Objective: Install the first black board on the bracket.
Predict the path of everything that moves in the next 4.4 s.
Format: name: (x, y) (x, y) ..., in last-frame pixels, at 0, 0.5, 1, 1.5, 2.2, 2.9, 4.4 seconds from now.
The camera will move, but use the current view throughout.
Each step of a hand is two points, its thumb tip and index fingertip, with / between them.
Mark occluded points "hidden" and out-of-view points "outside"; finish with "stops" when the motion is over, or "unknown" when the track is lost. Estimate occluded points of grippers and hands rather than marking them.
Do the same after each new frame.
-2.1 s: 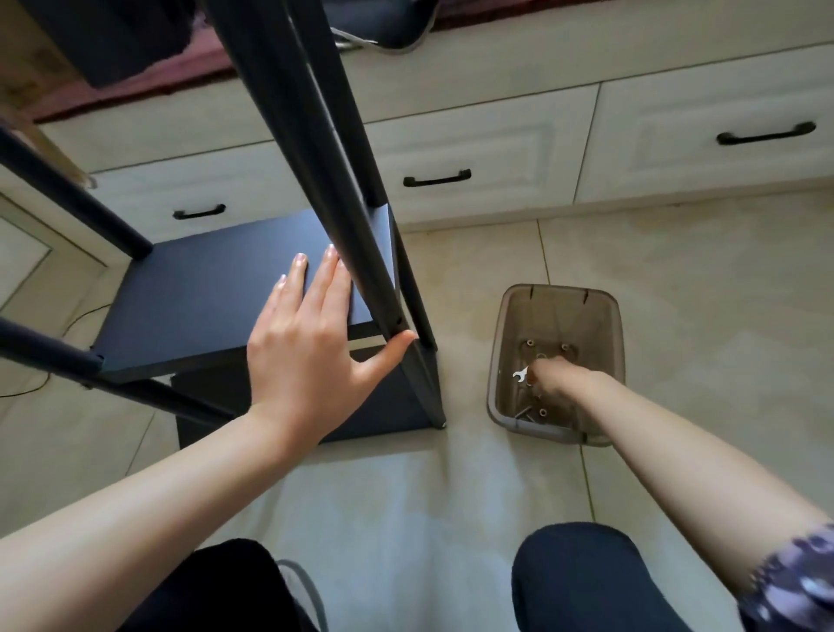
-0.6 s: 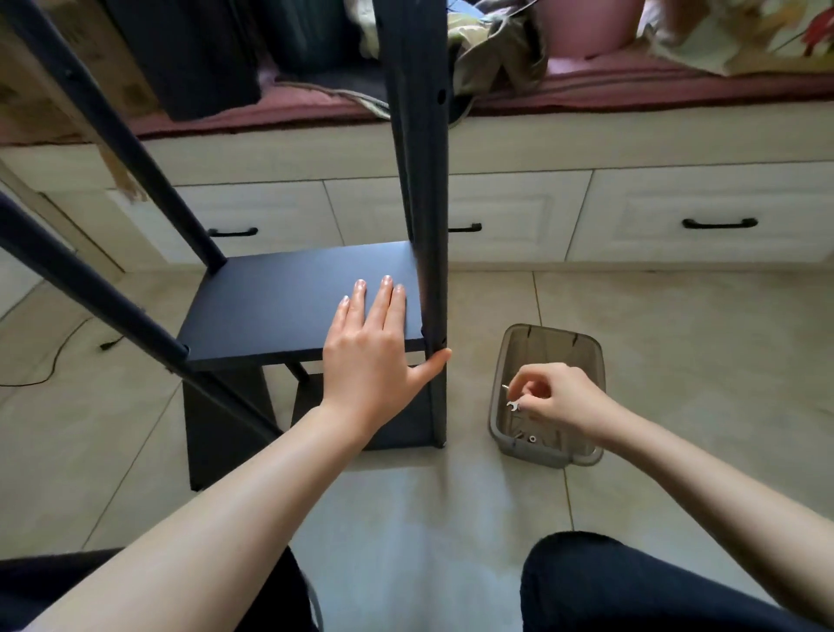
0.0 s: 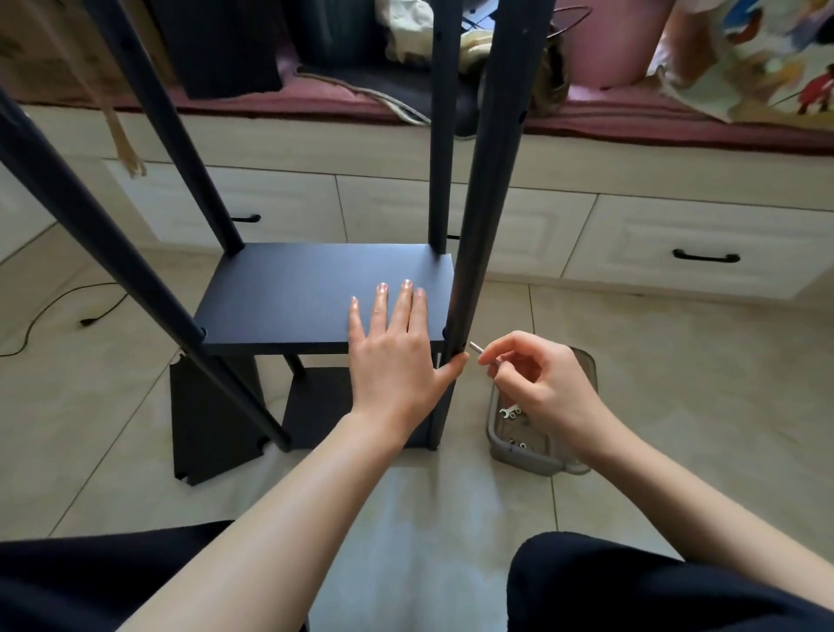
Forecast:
silver bolt: (476, 348) (465, 352) (467, 346) (464, 344) (462, 339) (460, 336) hidden
left hand: (468, 347)/(415, 282) (464, 349)/(415, 292) (422, 370)/(415, 366) (441, 342)/(443, 337) (438, 335)/(446, 328) (437, 330)/(446, 321) (435, 321)/(446, 326)
right hand: (499, 369)/(478, 366) (470, 362)/(469, 354) (472, 349)/(466, 340) (469, 346)/(464, 337) (462, 346)/(467, 342) (457, 345)/(466, 343) (453, 342)/(465, 341)

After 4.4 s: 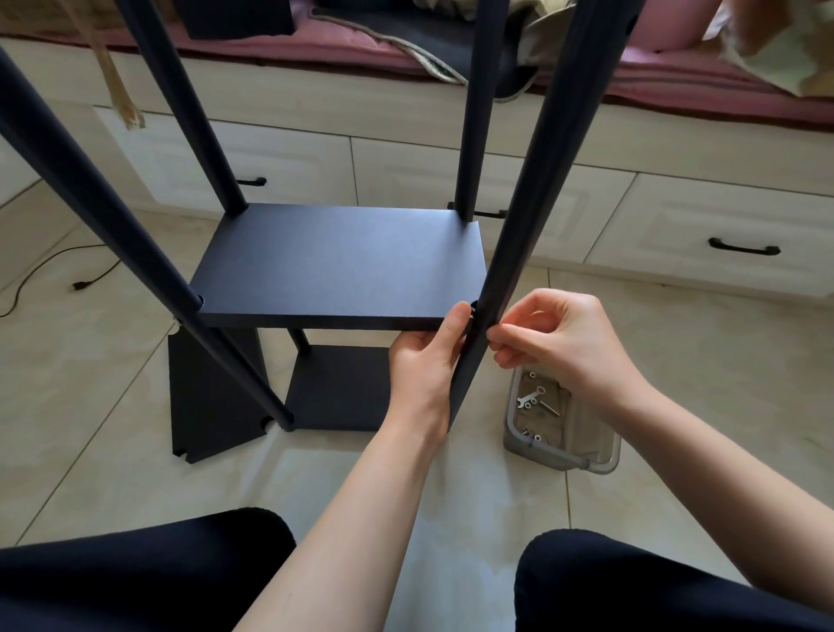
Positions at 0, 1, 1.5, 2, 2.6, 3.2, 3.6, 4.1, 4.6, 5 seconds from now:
black shelf rack with four poles: (343, 263) (342, 264) (337, 258) (338, 257) (327, 259) (314, 263) stops
left hand: (468, 307)/(482, 313) (461, 311)/(463, 310) (444, 336)/(440, 348) (482, 325)/(466, 281) (486, 322)/(454, 263) (485, 324)/(431, 261) (483, 329)/(433, 272) (480, 325)/(434, 267) (480, 323)/(436, 266) (487, 323)/(439, 270)
right hand: (488, 331)/(501, 331) (491, 324)/(487, 301) (484, 318)/(468, 291) (489, 302)/(475, 290) (452, 270)/(439, 288) (532, 328)/(515, 335) (548, 417)/(543, 419) (540, 431)/(543, 423) (540, 414)/(537, 419) (550, 391)/(541, 396)

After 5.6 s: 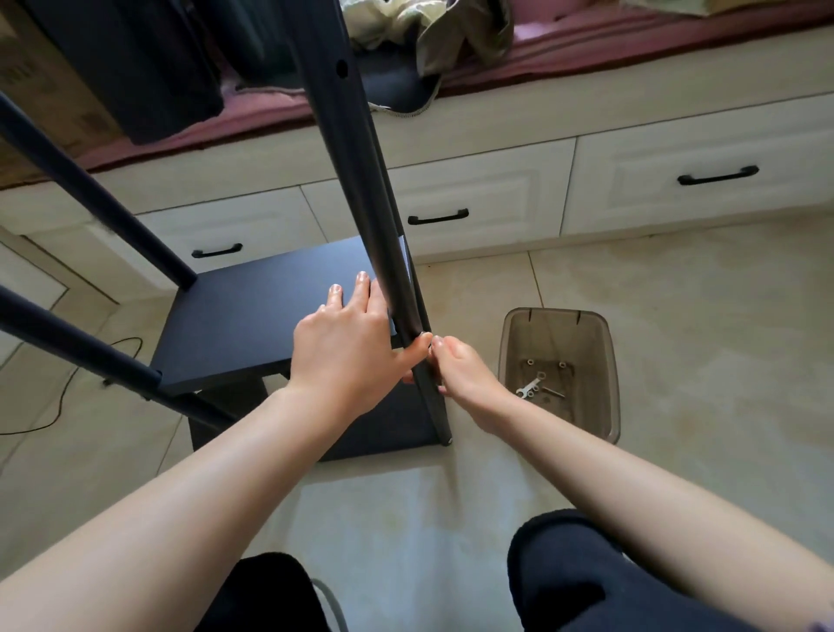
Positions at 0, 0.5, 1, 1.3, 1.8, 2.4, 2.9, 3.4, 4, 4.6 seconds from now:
black shelf rack with four poles: (276, 313) (219, 312) (126, 339) (107, 398) (135, 430) (136, 455) (134, 455) (138, 464) (137, 485) (144, 496)
left hand: (426, 331)/(375, 299) (348, 276)/(309, 268) (65, 340)/(94, 318) (4, 422)/(46, 382) (89, 471)/(99, 444) (82, 510)/(121, 494) (103, 501)/(43, 502) (88, 521)/(127, 463) (99, 557)/(125, 502) (109, 574)/(107, 490)
right hand: (438, 333)/(422, 358) (383, 291)/(377, 317) (190, 303)/(192, 330) (130, 345)/(140, 367) (161, 386)/(183, 404) (165, 417)/(190, 432) (165, 418)/(188, 430) (165, 432)/(188, 444) (142, 492)/(139, 498) (143, 516)/(138, 522)

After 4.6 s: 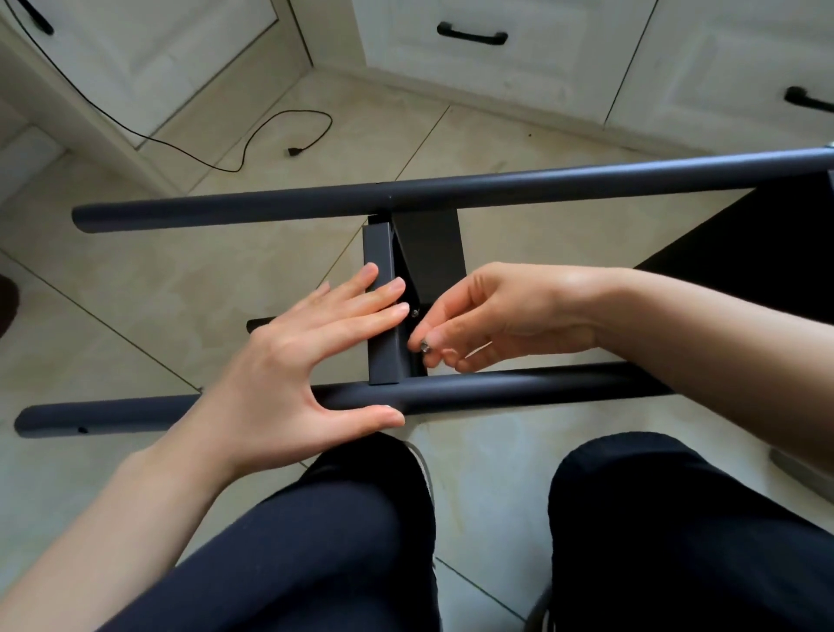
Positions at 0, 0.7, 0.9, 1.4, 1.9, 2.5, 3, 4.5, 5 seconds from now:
black shelf rack with four poles: (384, 310) (381, 303) (382, 303) (382, 300) (383, 300) (384, 299) (384, 295) (385, 291) (386, 288)
small metal nut: (425, 347) (406, 341) hidden hidden hidden hidden hidden hidden hidden
left hand: (403, 407)/(403, 297) (405, 402)/(405, 293) (406, 401)/(406, 292) (406, 401)/(406, 293) (405, 399)/(406, 293) (406, 396)/(406, 288) (406, 394)/(405, 286) (407, 389)/(407, 282) (409, 385)/(409, 279)
right hand: (430, 350)/(417, 351) (410, 336)/(406, 343) (394, 346)/(398, 356) (398, 359)/(404, 371) (389, 364)/(394, 378) (398, 363)/(406, 373) (397, 357)/(404, 369) (398, 354)/(407, 367) (399, 349)/(407, 357)

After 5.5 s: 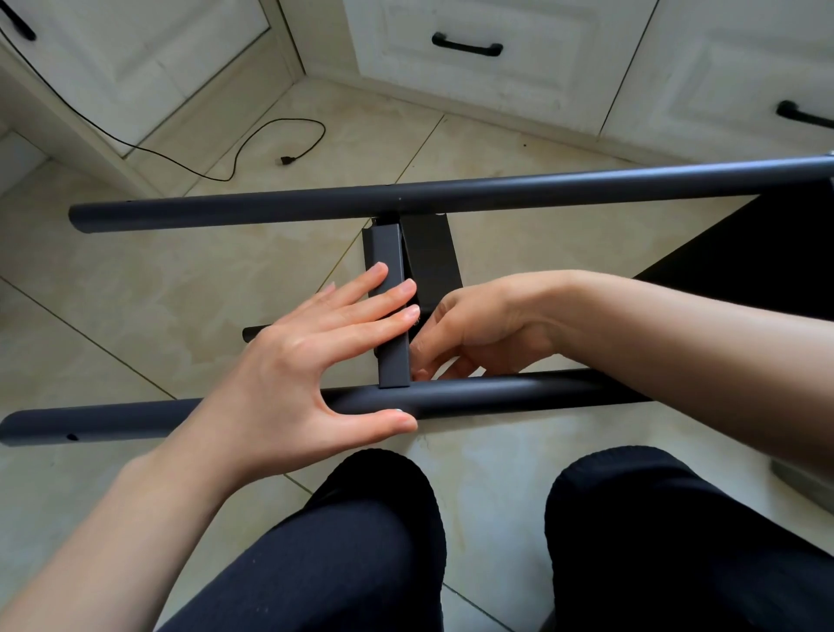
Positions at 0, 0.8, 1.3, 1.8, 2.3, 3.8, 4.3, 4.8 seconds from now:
black shelf rack with four poles: (391, 310) (394, 308) (398, 304) (399, 299) (401, 285) outside outside (797, 126)
left hand: (416, 413)/(413, 300) (416, 429)/(416, 307) (355, 411)/(364, 359) (286, 392)/(304, 397) (297, 356)/(295, 354) unknown
right hand: (404, 372)/(407, 382) (411, 369)/(421, 393) (446, 385)/(471, 413) (466, 407)/(460, 408) (473, 376)/(458, 374) outside outside outside

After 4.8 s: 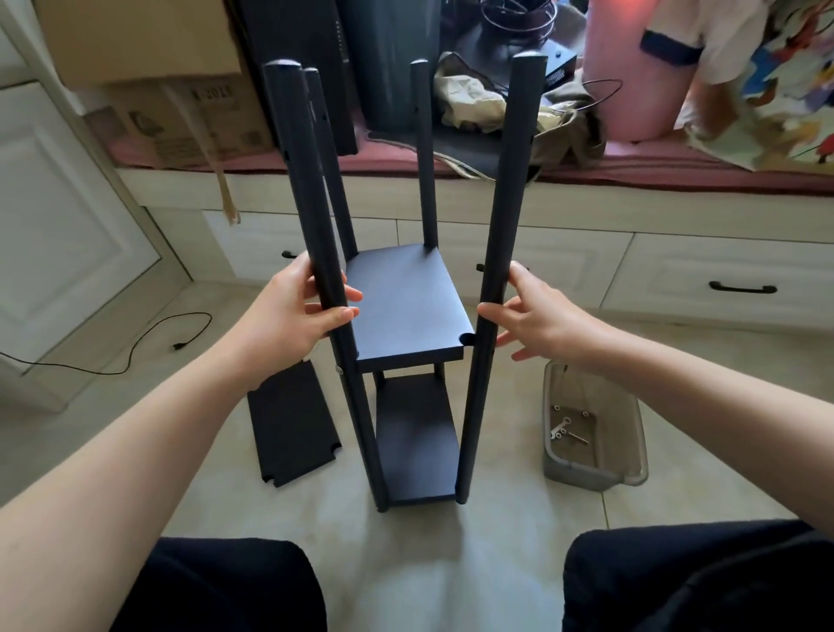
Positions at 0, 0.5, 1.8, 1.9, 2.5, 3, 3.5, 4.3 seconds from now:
black shelf rack with four poles: (407, 302) (392, 321) (418, 312) (417, 313) (415, 312) (422, 308) stops
left hand: (352, 310)/(342, 285) (321, 357)/(312, 327) (442, 395)/(461, 332) (445, 395)/(463, 333) (489, 396)/(461, 334) (493, 380)/(460, 343) (485, 380)/(458, 343) (485, 379)/(457, 344)
right hand: (478, 303)/(481, 279) (455, 336)/(469, 331) (486, 346)/(475, 327) (483, 344)/(472, 321) (482, 345)/(481, 326) (574, 386)/(571, 377) (567, 436)/(575, 433) (571, 441)/(570, 439)

